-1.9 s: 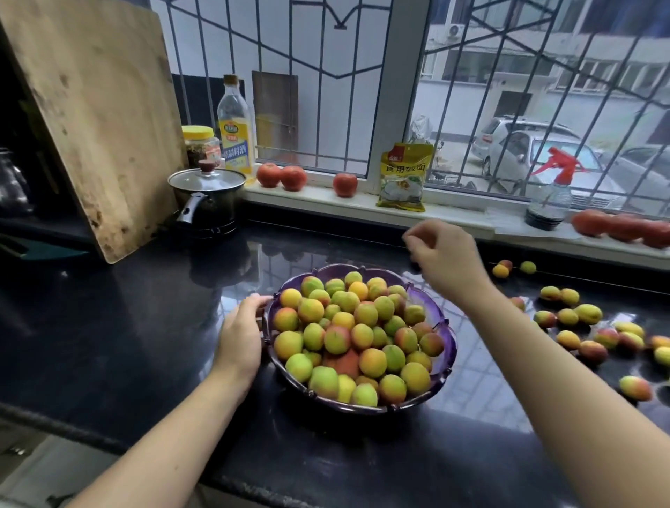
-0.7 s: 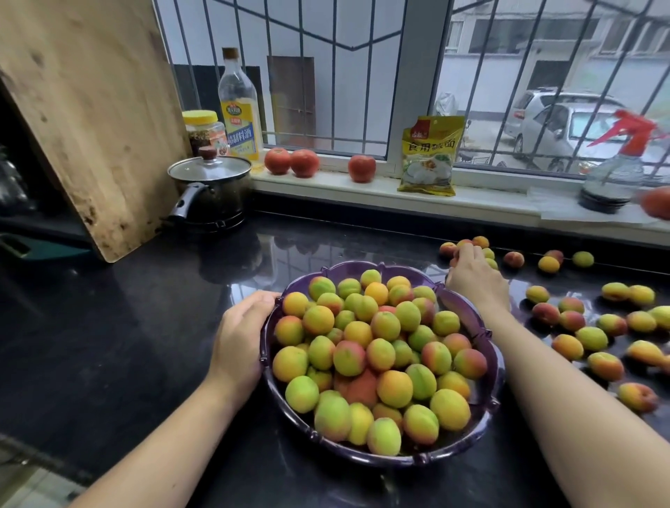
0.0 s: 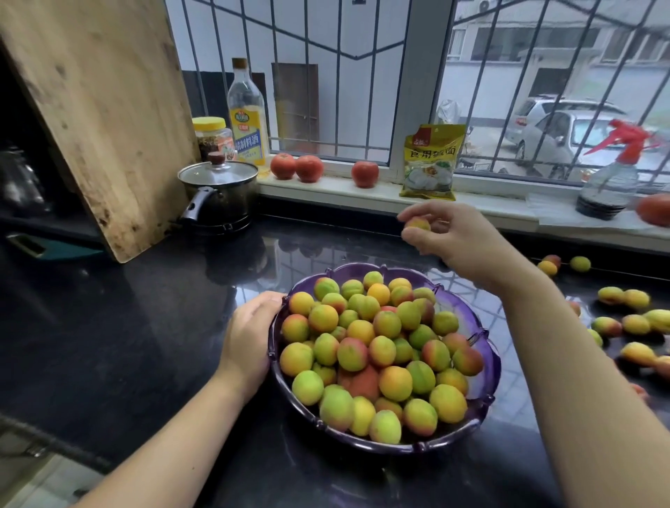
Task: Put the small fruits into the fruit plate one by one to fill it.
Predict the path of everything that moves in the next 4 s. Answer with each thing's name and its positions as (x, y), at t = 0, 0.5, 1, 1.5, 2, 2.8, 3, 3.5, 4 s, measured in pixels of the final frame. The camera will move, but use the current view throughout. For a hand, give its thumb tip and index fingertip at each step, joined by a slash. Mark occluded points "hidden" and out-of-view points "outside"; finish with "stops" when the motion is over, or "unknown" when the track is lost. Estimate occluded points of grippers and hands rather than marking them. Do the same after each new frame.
yellow-green apricot: (418, 225) (353, 272) (346, 285) (329, 296) stops
round yellow-green apricot: hidden (486, 267) (486, 267) hidden hidden (397, 338) (400, 385) (402, 378) (404, 378)
left hand: (277, 296)/(297, 306) (278, 293)/(296, 305) (277, 293)/(298, 302) (275, 295)/(298, 306) (276, 296)/(296, 307) (277, 305)/(297, 276) (269, 313)/(284, 272) (271, 341)/(277, 294) (272, 339)/(280, 301)
right hand: (403, 232)/(397, 220) (350, 276)/(342, 261) (347, 281)/(332, 267) (470, 270)/(473, 255) (469, 279)/(471, 263) (397, 354)/(384, 313) (391, 397)/(379, 360) (410, 382)/(393, 361) (556, 354)/(557, 332)

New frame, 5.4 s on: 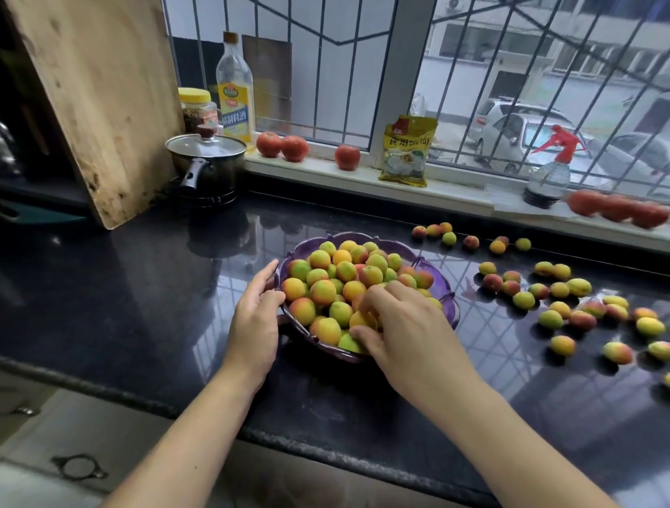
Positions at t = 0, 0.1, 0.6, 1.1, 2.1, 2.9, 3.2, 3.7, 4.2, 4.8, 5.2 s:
orange-yellow apricot: (362, 322) (363, 322) (378, 319) stops
dark red and yellow apricot: (562, 345) (562, 345) (562, 345) (517, 326) (406, 281) (413, 284) stops
yellow-green apricot: (523, 300) (523, 300) (523, 300) (523, 300) (523, 300) hidden hidden (468, 266) (412, 271) stops
left hand: (278, 292)/(279, 263) (278, 292)/(279, 262) (278, 292)/(281, 255) (280, 293)/(282, 257) (276, 291)/(284, 258) (279, 293)/(287, 259) (278, 293)/(288, 260) (283, 287)/(294, 267) (285, 272)/(302, 275) (282, 270)/(309, 273) (283, 272)/(312, 272)
right hand: (347, 325)/(358, 309) (356, 326)/(362, 308) (527, 363)/(534, 341) (502, 346)/(495, 327) (400, 285)/(404, 269) (510, 302)/(514, 287) (519, 300)/(521, 287) (464, 273)/(469, 253) (419, 272)/(404, 253) (498, 284)/(494, 275) (491, 287)/(497, 277)

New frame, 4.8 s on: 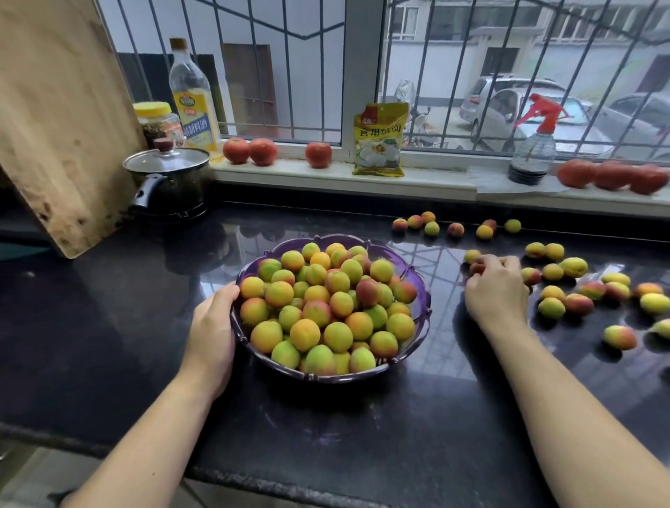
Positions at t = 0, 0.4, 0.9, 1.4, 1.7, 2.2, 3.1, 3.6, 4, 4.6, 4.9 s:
red and yellow apricot: (477, 269) (466, 268) (448, 266) (425, 263) (398, 298) (395, 300) (429, 279) stops
red-blushed apricot: (399, 225) (399, 225) (399, 225) (399, 225) (399, 225) (399, 225) (399, 225) (372, 220) (340, 215) (309, 245) (312, 245)
left hand: (237, 285)/(264, 286) (238, 287)/(267, 285) (237, 288)/(264, 287) (237, 287)/(266, 285) (239, 285)/(264, 283) (241, 287)/(267, 284) (262, 230)/(285, 228) (296, 244)/(316, 230) (282, 236)/(306, 233) (285, 237)/(311, 236) (282, 233)/(310, 231)
right hand: (481, 274)/(478, 264) (475, 277)/(482, 266) (477, 277)/(482, 269) (422, 271)/(414, 248) (391, 306)/(389, 285) (385, 309)/(394, 291) (408, 221)/(400, 206) (387, 193)/(385, 182) (339, 222)/(336, 207) (300, 235)/(304, 233) (430, 216)/(424, 216)

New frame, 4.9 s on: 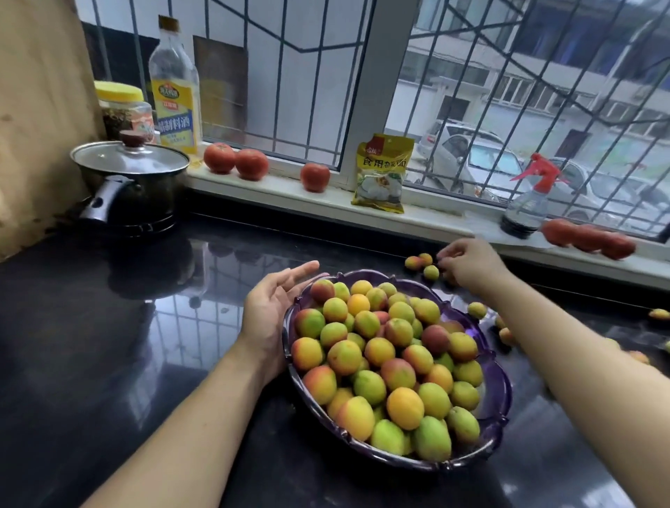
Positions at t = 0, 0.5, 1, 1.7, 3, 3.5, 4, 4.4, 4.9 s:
green apricot: (430, 272) (428, 270) (389, 275) (380, 302) stops
red and yellow apricot: (414, 263) (414, 263) (414, 263) (414, 263) (355, 283) stops
orange apricot: (425, 259) (425, 259) (425, 259) (425, 259) (425, 259) (425, 259) (430, 253) (435, 246) (378, 273)
left hand: (286, 272)/(317, 270) (289, 272)/(324, 270) (298, 274)/(322, 271) (297, 278)/(324, 273) stops
right hand: (443, 264)/(437, 264) (422, 271)/(435, 261) (387, 286)/(377, 265) (440, 246)/(431, 243) (344, 273)/(346, 271) (433, 245)/(424, 247) (423, 267)/(415, 251) (429, 248)/(426, 242) (377, 273)/(369, 254)

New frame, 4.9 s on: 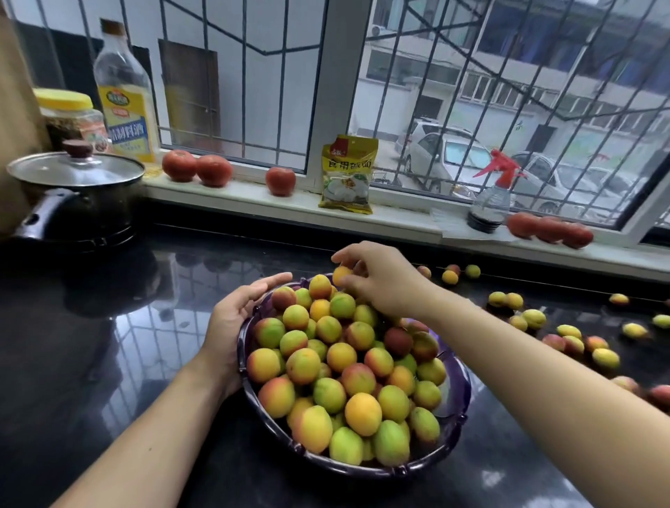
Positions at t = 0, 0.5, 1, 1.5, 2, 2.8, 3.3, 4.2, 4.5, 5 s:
red and green apricot: (423, 272) hidden hidden hidden (373, 284) stops
yellow apricot with red blush: (435, 304) (435, 304) (435, 304) (435, 304) (435, 304) (435, 303) (436, 268) (409, 308) stops
right hand: (340, 276)/(332, 258) (381, 243)/(375, 238) (414, 267)/(422, 271) (417, 252)/(409, 244) (367, 284)/(361, 270) (436, 293)/(431, 282) (429, 274)/(424, 263) (414, 293)/(404, 284) (475, 317)/(479, 323) (462, 321)/(470, 323)

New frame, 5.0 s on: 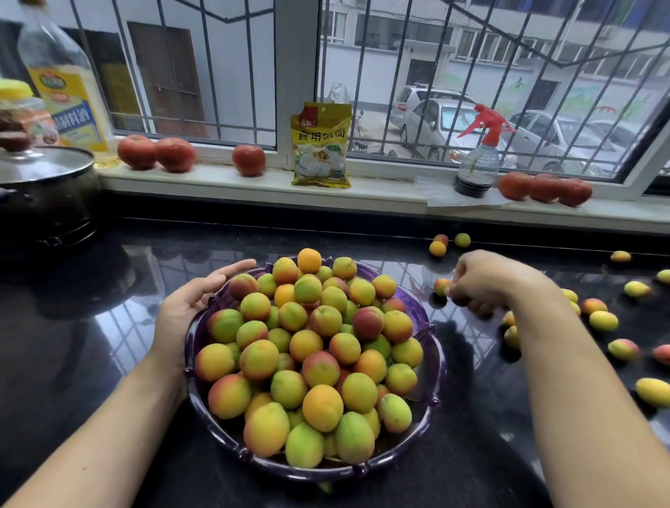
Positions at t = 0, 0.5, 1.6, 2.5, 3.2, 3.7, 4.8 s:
red and green apricot: (461, 297) (422, 325) (403, 350) stops
green apricot with pink blush: (443, 286) hidden hidden (419, 380) (420, 370) (420, 370) hidden
green apricot: (513, 336) (513, 336) (513, 336) (513, 336) (513, 336) hidden (392, 414)
right hand: (447, 294)/(456, 296) (408, 340)/(411, 314) (430, 281)/(438, 267) (403, 391)/(404, 364) (480, 386)/(480, 361) (511, 344)/(521, 338) (369, 428)/(384, 392)

